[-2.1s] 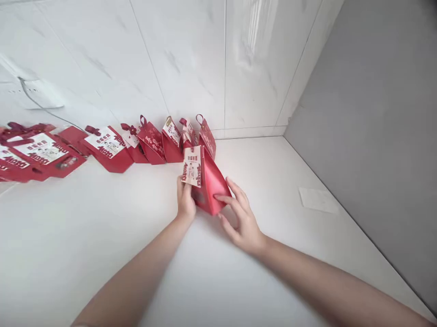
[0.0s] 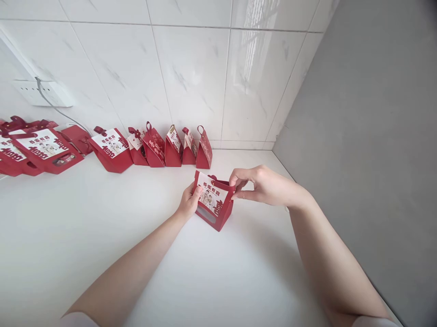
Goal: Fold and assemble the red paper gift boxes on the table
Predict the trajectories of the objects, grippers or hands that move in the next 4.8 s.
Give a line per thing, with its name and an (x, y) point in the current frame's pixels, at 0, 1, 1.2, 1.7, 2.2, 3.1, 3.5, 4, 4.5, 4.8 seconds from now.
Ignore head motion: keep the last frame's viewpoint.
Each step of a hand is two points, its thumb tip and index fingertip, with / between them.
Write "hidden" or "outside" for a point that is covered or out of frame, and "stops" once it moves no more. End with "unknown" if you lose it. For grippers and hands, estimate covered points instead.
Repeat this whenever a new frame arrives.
red gift box with white cartoon flap and window: (214, 201) (210, 192) (210, 193) (210, 192) (210, 193) (219, 194) (219, 194) (219, 196) (222, 196) (227, 199)
left hand: (201, 186)/(209, 182) (198, 184)/(199, 181) (199, 184)/(199, 182) (198, 184)/(201, 181) (200, 185)/(202, 181) (213, 195)/(208, 184) (213, 195)/(208, 184) (214, 196)/(209, 185) (217, 197)/(211, 187) (220, 202)/(215, 189)
right hand: (234, 196)/(232, 193) (241, 181)/(228, 178) (238, 178)/(232, 182) (235, 180)/(231, 177) (233, 179)/(230, 183) (223, 174)/(220, 179) (221, 175)/(219, 178) (217, 177)/(222, 180) (236, 178)/(236, 174) (234, 170)/(233, 166)

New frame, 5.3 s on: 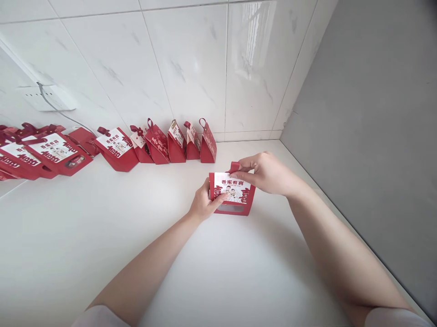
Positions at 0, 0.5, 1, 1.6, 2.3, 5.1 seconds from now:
red gift box with white cartoon flap and window: (232, 193) (232, 195) (231, 195) (231, 201) (225, 201) hidden
left hand: (225, 194)/(221, 182) (218, 190)/(222, 184) (233, 182)/(228, 178) (234, 188)/(231, 188) (210, 172)/(219, 161) unknown

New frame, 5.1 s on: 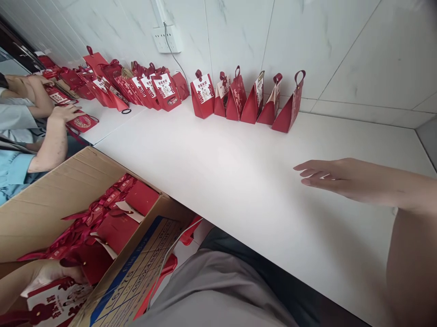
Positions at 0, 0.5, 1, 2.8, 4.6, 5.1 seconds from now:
red floral gift box with gold characters: (288, 111) (288, 111) (288, 111) (291, 130) stops
right hand: (307, 181)/(296, 171) (310, 176)/(301, 168) (261, 169)/(259, 157) (310, 130)/(302, 132) (313, 129)/(302, 134) (318, 130)/(313, 117)

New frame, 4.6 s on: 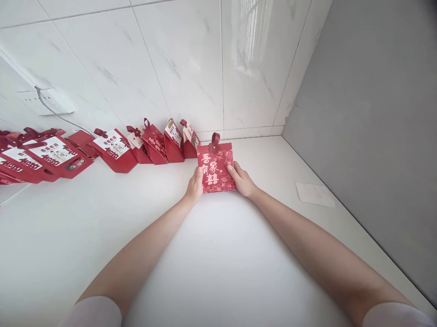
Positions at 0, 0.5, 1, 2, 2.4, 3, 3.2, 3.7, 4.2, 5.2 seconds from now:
right hand: (228, 166)/(225, 169) (230, 167)/(224, 156) (220, 177)/(219, 158) (221, 175)/(216, 163) (221, 175)/(215, 163) (222, 175)/(215, 163) (223, 175)/(216, 163) (223, 172)/(226, 171) (224, 170)/(223, 174) (224, 172)/(222, 175)

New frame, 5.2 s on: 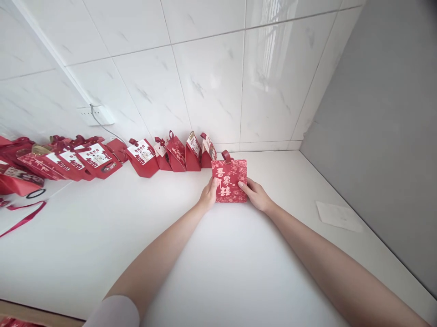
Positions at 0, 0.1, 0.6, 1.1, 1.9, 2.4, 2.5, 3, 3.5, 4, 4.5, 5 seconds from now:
right hand: (240, 182)/(238, 185) (244, 182)/(238, 184) (232, 196)/(239, 194) (232, 195)/(239, 194) (233, 193)/(238, 172) (235, 192)/(239, 174) (235, 192)/(239, 174) (235, 189)/(246, 166) (236, 191)/(229, 177) (243, 186)/(233, 178) (237, 192)/(225, 179) (243, 188)/(233, 175)

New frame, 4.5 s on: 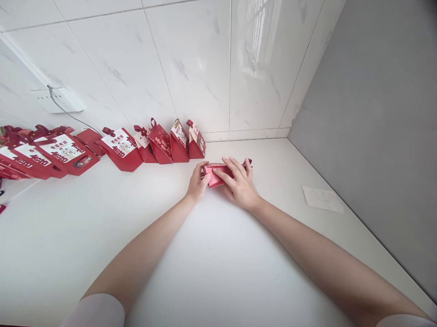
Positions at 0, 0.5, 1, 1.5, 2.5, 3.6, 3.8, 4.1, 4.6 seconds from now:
red floral gift box with gold characters: (221, 174) (219, 171) (219, 172) (219, 173) (213, 164) (223, 166) (224, 166) (226, 167) (233, 169)
left hand: (210, 173)/(209, 164) (206, 170)/(206, 163) (208, 172)/(206, 162) (209, 173)/(207, 162) (202, 167)/(201, 165) (222, 182)/(213, 181) (222, 184)/(210, 180) (223, 186)/(213, 180) (212, 177)/(215, 173)
right hand: (226, 183)/(214, 170) (232, 178)/(222, 166) (232, 179)/(220, 167) (229, 181)/(218, 169) (228, 176)/(232, 154) (234, 171)/(239, 179) (235, 172)/(240, 182) (236, 172)/(242, 183) (249, 160)/(248, 157)

